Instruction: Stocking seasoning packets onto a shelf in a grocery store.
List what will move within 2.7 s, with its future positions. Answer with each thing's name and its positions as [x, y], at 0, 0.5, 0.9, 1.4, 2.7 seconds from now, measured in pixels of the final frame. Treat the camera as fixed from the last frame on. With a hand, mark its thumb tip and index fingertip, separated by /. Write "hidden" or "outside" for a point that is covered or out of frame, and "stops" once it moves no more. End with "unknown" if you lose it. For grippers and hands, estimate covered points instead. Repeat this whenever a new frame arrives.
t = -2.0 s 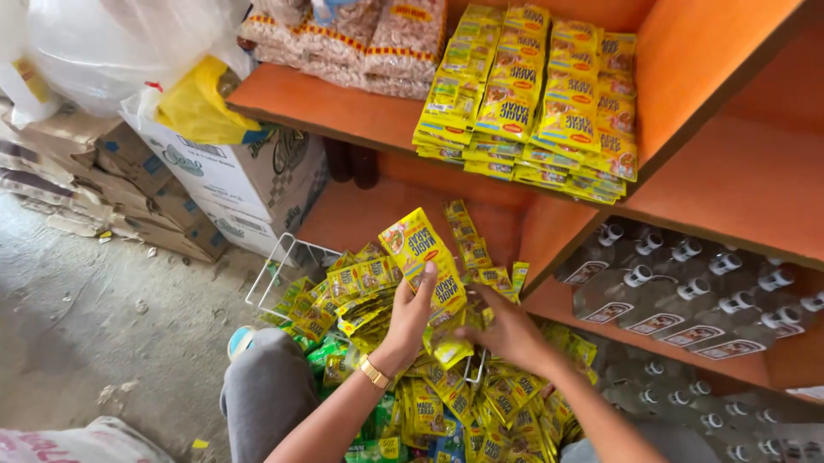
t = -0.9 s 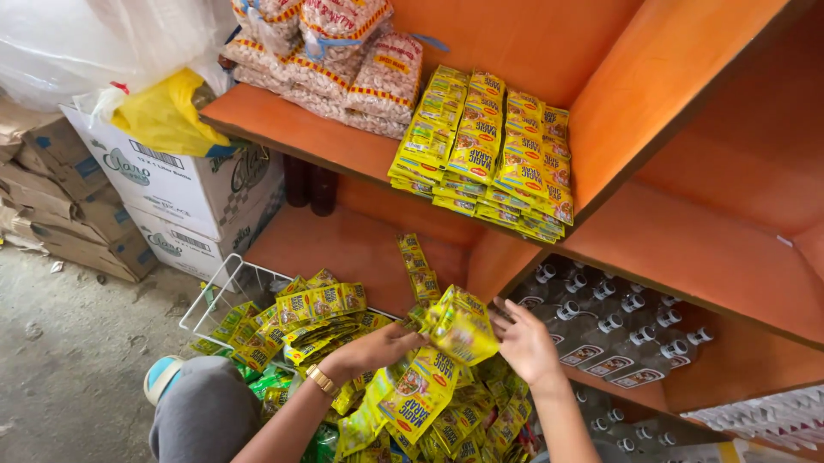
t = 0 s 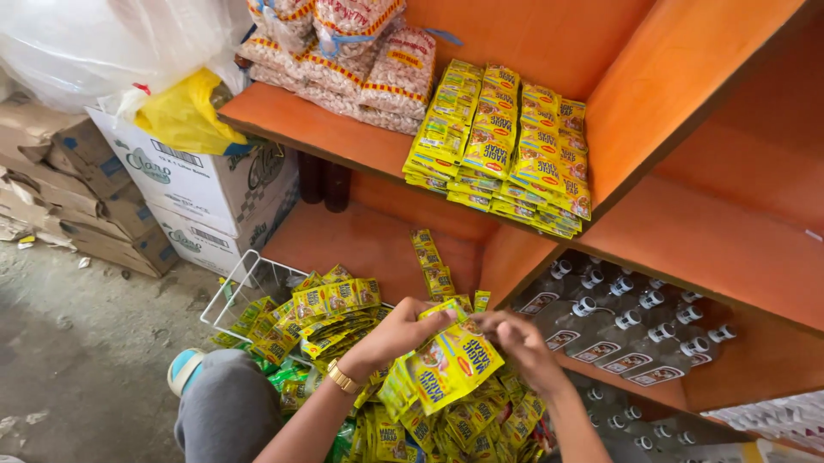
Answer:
yellow Magic Sarap seasoning packet strip: [447, 361] [430, 334] [423, 339] [475, 333] [574, 302]
left hand: [452, 316]/[452, 336] [453, 309]/[445, 311] [447, 302]/[460, 306] [476, 341]/[483, 337] [470, 387]/[490, 351]
right hand: [503, 328]/[483, 330] [486, 349]/[482, 334] [459, 346]/[464, 313] [545, 301]/[537, 291] [708, 205]/[702, 205]

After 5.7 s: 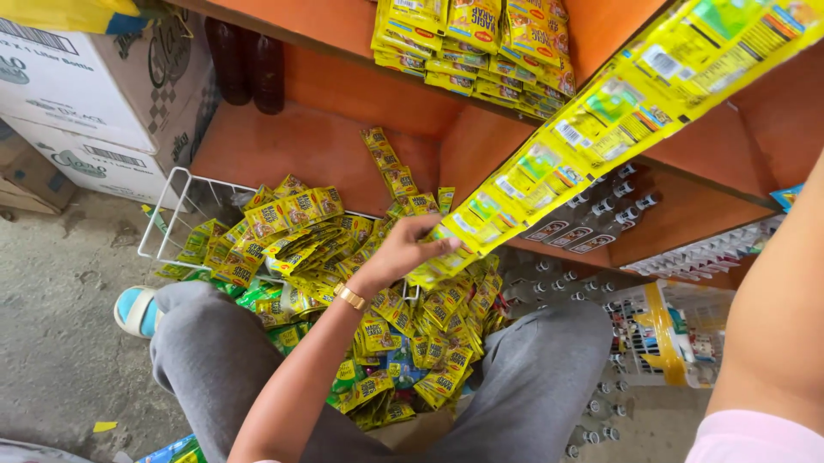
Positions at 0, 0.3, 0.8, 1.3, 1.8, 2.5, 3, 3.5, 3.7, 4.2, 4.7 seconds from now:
yellow Magic Sarap seasoning packet strip: [592, 135] [568, 148] [367, 226] [318, 224] [360, 246] [348, 256] [384, 276] [427, 228] [440, 226] [436, 229] [445, 218]
left hand: [459, 245]/[461, 238] [392, 210]/[392, 195] [283, 146]/[298, 153] [295, 159]/[309, 180] [329, 188]/[355, 207] [321, 192]/[346, 215] [371, 217]/[393, 240] [353, 223]/[368, 224] [381, 232]/[377, 226] [432, 279]/[403, 214] [415, 267]/[396, 217]

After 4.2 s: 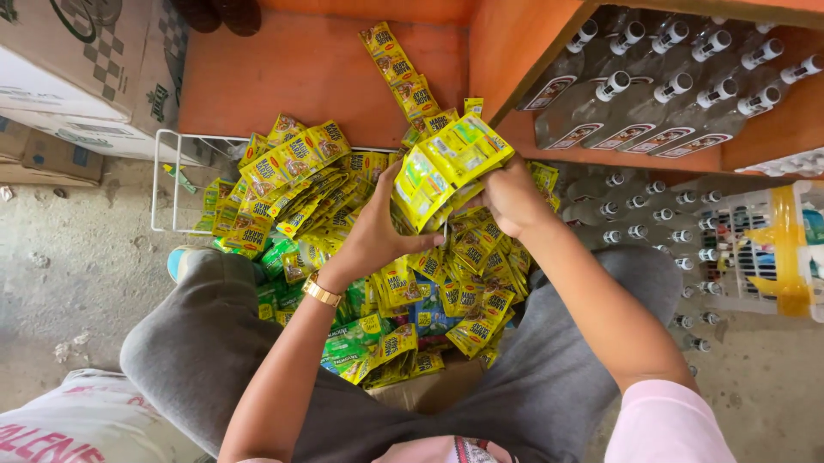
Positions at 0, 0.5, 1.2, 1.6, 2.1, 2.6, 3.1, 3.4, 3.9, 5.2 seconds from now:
yellow Magic Sarap seasoning packet strip: [448, 170] [455, 156] [428, 170] [432, 190] [430, 205] [405, 176] [428, 163] [417, 173] [379, 159] outside
left hand: [443, 243]/[400, 159] [416, 236]/[394, 163] [368, 185]/[395, 171] [412, 221]/[407, 193] [415, 227]/[430, 219] [413, 215]/[404, 172] [430, 231]/[395, 159] [440, 218]/[417, 172] [397, 183]/[382, 158] outside
right hand: [475, 161]/[462, 141] [490, 138]/[480, 117] [475, 154]/[462, 140] [477, 158]/[462, 147] [473, 175]/[460, 153] [459, 164]/[429, 178] [450, 152]/[429, 143] [440, 167]/[431, 148] [405, 217]/[400, 177] [483, 62]/[478, 34]

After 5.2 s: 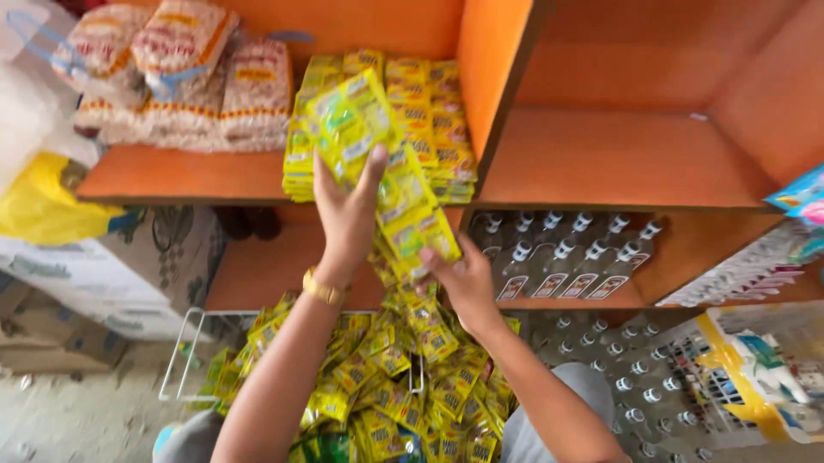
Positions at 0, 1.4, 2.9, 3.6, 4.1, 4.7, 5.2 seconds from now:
yellow Magic Sarap seasoning packet strip: [382, 174] [441, 103] [454, 63] [474, 117] [476, 112] [477, 106] [569, 118]
left hand: [380, 149]/[350, 126] [431, 68]/[424, 47] [423, 93]/[414, 71] [403, 319]/[410, 314] [397, 391]/[399, 381] [396, 357]/[398, 351] [420, 279]/[392, 230]
right hand: [425, 251]/[424, 236] [434, 159]/[429, 117] [436, 77]/[435, 55] [439, 321]/[434, 315] [452, 372]/[447, 367] [491, 99]/[492, 98] [644, 131]/[696, 96]

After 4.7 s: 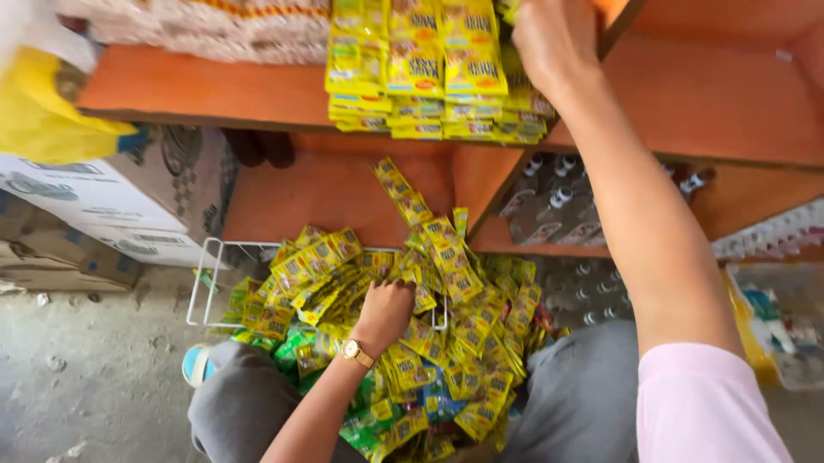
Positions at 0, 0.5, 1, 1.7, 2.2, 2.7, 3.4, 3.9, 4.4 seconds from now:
yellow Magic Sarap seasoning packet strip: [521, 26] [702, 35] [576, 190] [471, 254] [464, 244] [439, 244] [421, 273] [493, 168] [570, 182]
left hand: [407, 304]/[408, 298] [453, 231]/[426, 173] [520, 269]/[513, 172] [408, 167]/[407, 153] [448, 222]/[446, 228] [417, 212]/[415, 214] [400, 195]/[402, 205] [468, 270]/[455, 233] [434, 289]/[432, 276]
right hand: [542, 16]/[542, 15] [823, 58]/outside [658, 97]/[690, 63] [614, 123]/[601, 103] [473, 233]/[461, 219] [471, 235]/[458, 222] [447, 242]/[443, 210] unknown

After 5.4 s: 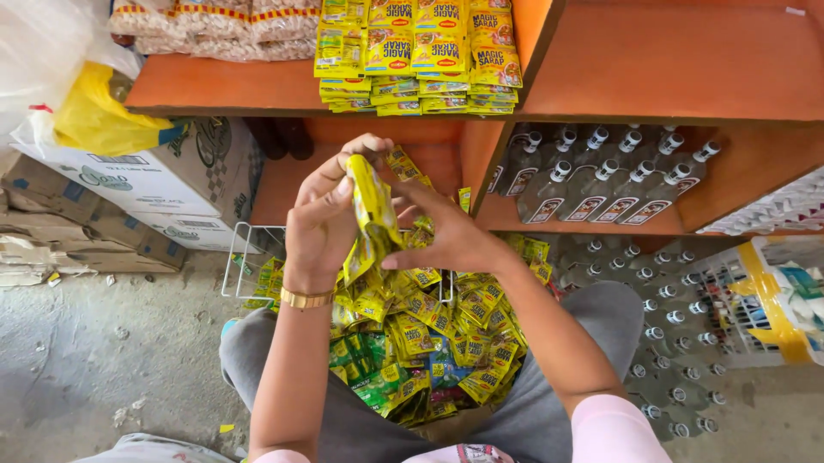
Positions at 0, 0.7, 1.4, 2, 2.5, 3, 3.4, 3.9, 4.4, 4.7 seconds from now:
yellow Magic Sarap seasoning packet strip: [371, 216] [408, 196] [438, 93] outside outside outside outside [519, 1] hidden hidden
left hand: [347, 180]/[368, 162] [437, 233]/[417, 184] [433, 11]/outside outside outside [483, 37]/outside [463, 8]/outside [419, 40]/[398, 6] [402, 236]/[405, 226] [418, 283]/[423, 276]
right hand: [392, 264]/[380, 180] [406, 183]/[414, 139] [469, 195]/[463, 169] [524, 62]/[539, 41] [514, 37]/[522, 1] outside outside [439, 50]/[447, 20] [477, 240]/[466, 229] [470, 271]/[467, 269]

